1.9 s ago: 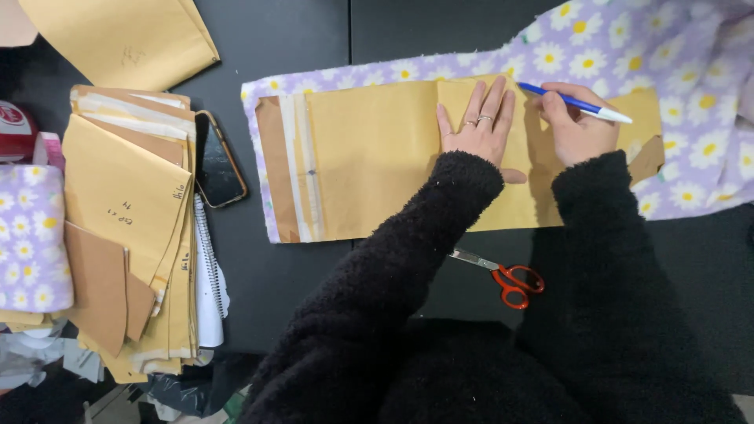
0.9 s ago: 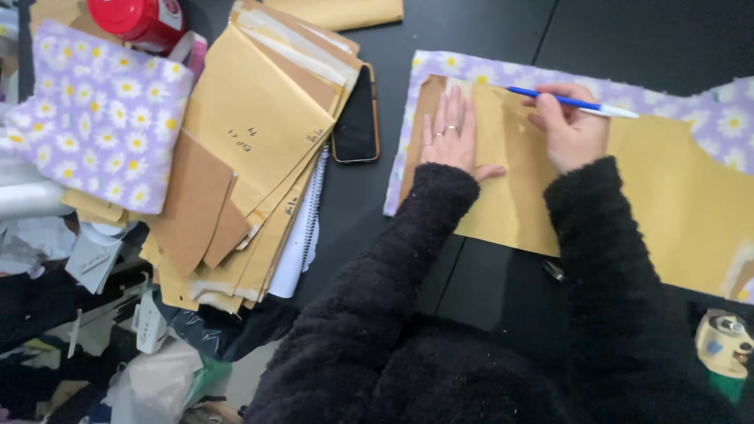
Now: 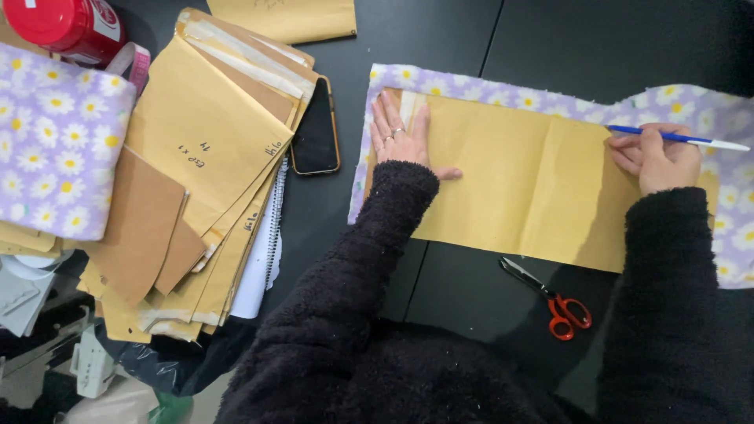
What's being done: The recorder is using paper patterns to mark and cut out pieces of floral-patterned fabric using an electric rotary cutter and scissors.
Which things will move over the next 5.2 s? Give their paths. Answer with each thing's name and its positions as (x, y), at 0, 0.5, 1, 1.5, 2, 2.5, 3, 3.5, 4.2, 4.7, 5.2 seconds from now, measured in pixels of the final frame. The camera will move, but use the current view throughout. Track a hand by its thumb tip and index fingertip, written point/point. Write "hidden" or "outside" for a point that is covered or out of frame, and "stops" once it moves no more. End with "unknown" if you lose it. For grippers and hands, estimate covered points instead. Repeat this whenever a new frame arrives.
blue and white pen: (676, 138) (416, 176) (416, 71) (508, 150) (540, 302) (546, 285) stops
large yellow paper pattern with taped ends: (542, 183) (542, 183) (542, 183) (538, 167) (644, 196) (613, 148) outside outside outside hidden hidden
green electric rotary cutter: (662, 339) (662, 339) (662, 339) (662, 339) (662, 339) (662, 339) (662, 339) (662, 339) (662, 339) (705, 326) (702, 327)
left hand: (456, 181)/(418, 107) (436, 252)/(426, 215) (431, 254)/(419, 210) (391, 209)/(373, 178) (513, 250)/(520, 172) (553, 174)/(519, 136) outside outside (549, 397)/(572, 388) (568, 347)/(586, 332) (653, 237)/(672, 229)
right hand: (650, 128)/(646, 127) (402, 193)/(400, 189) (391, 103)/(396, 101) (479, 178)/(483, 182) (547, 305)/(567, 306) (540, 400)/(539, 389) outside outside (590, 407)/(597, 399) (658, 345)/(714, 342) (672, 332)/(677, 321)

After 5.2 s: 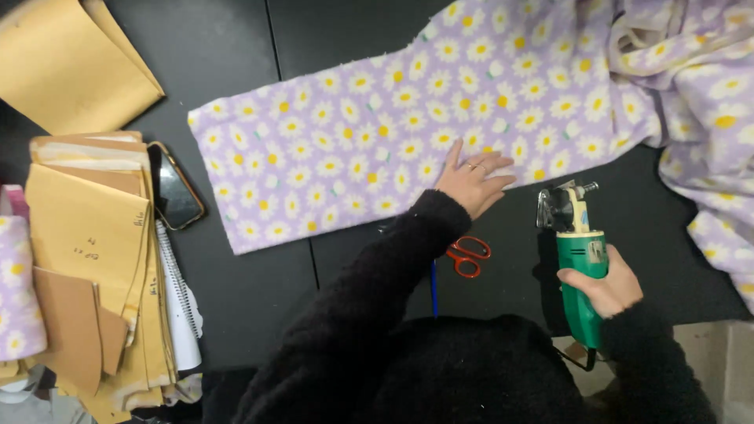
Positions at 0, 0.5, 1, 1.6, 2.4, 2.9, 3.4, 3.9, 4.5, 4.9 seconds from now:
green electric rotary cutter: (580, 259) (564, 231) (553, 220) (540, 199) (593, 183) (608, 174) (605, 142) (593, 112) (616, 147) (619, 156)
left hand: (496, 196)/(506, 183) (497, 190)/(511, 183) (495, 189)/(507, 186) (493, 190)/(506, 187) (507, 189)/(514, 190) (521, 152)/(541, 144) (531, 153)/(546, 144) (532, 153)/(543, 145) (507, 89)/(517, 50) (516, 106)/(527, 91)
right hand: (563, 272)/(572, 256) (546, 252)/(561, 231) (539, 235)/(550, 223) (535, 201)/(541, 204) (588, 183)/(592, 188) (596, 184)/(605, 182) (594, 152)/(601, 151) (583, 122)/(587, 119) (601, 155)/(609, 149) (607, 171)/(615, 164)

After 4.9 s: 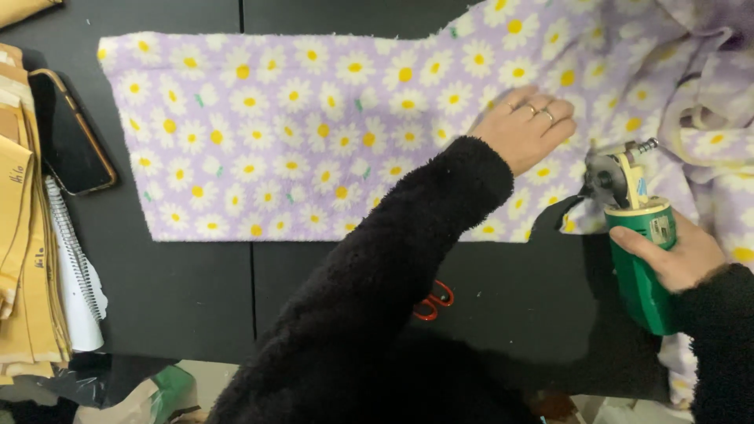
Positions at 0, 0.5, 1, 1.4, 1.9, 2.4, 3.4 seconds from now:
green electric rotary cutter: (642, 233) (643, 204) (647, 176) (657, 230) (649, 217) (662, 214) (637, 234)
left hand: (549, 128)/(570, 113) (543, 157)/(575, 140) (541, 164)/(576, 144) (548, 173)/(572, 114) (536, 173)/(559, 133) (537, 184)/(563, 141) (532, 153)/(547, 135)
right hand: (618, 235)/(626, 223) (621, 204)/(635, 190) (622, 180)/(635, 164) (634, 236)/(642, 213) (622, 228)/(634, 206) (633, 220)/(639, 197) (618, 251)/(623, 218)

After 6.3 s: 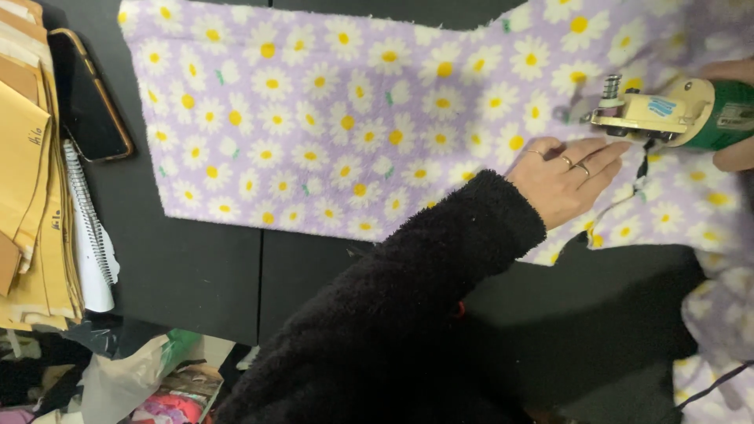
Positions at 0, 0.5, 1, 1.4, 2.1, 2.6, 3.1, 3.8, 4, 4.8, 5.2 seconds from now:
green electric rotary cutter: hidden (659, 102) (635, 103) (609, 84) (612, 38) (629, 9) (590, 10) outside outside (507, 28) (636, 274)
left hand: (586, 174)/(612, 158) (583, 197)/(615, 183) (486, 121)/(496, 112) (485, 111)/(495, 104) (484, 132)/(492, 85) (488, 133)/(486, 75) (487, 133)/(488, 76) (487, 126)/(488, 73) (487, 124)/(484, 74) (342, 82)/(319, 38) (337, 83)/(305, 36)

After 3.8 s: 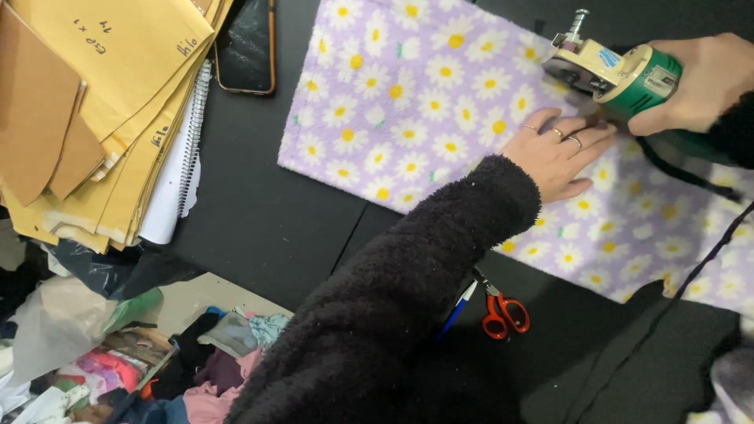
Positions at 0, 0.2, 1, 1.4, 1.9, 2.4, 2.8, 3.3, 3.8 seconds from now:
green electric rotary cutter: (630, 80) (611, 67) (611, 102) (676, 347) (550, 367) (319, 289) (282, 250) (269, 243) (274, 226)
left hand: (584, 179)/(612, 133) (584, 177)/(606, 134) (477, 95)/(482, 49) (466, 94)/(470, 42) (277, 182)/(267, 169) (255, 168)/(242, 162) (261, 169)/(253, 165) (266, 167)/(263, 163) (266, 166)/(264, 160)
right hand: (638, 130)/(637, 73) (620, 118)/(618, 66) (624, 155)/(651, 91) (639, 355)/(644, 338) (529, 378)/(535, 354) (301, 299)/(319, 280) (258, 247)/(293, 241) (249, 232)/(276, 230) (254, 215)/(278, 211)

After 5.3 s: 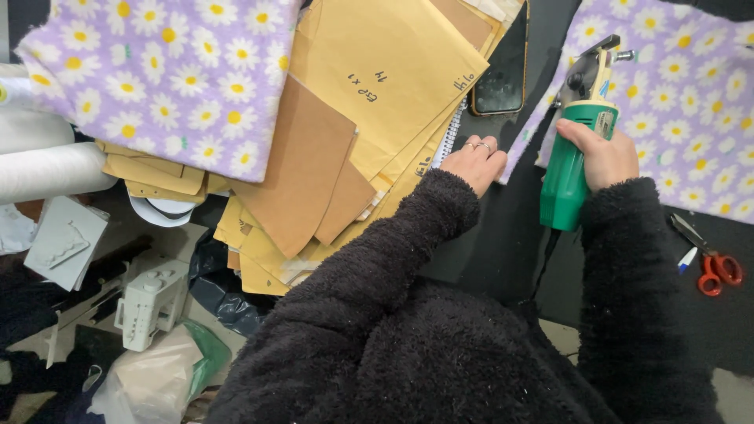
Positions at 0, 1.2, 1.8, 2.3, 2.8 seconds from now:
green electric rotary cutter: (582, 133) (606, 52) (605, 20) (612, 34) hidden
narrow strip of lilac floral fabric: (536, 115) (541, 82) (536, 81) (328, 248) (301, 261)
left hand: (490, 170)/(493, 164) (492, 168)/(493, 163) (485, 191)/(482, 187) (258, 282)/(261, 271) (245, 256)/(234, 256)
right hand: (566, 125)/(566, 129) (593, 43)/(591, 50) (590, 15)/(589, 18) (605, 31)/(588, 25) unknown

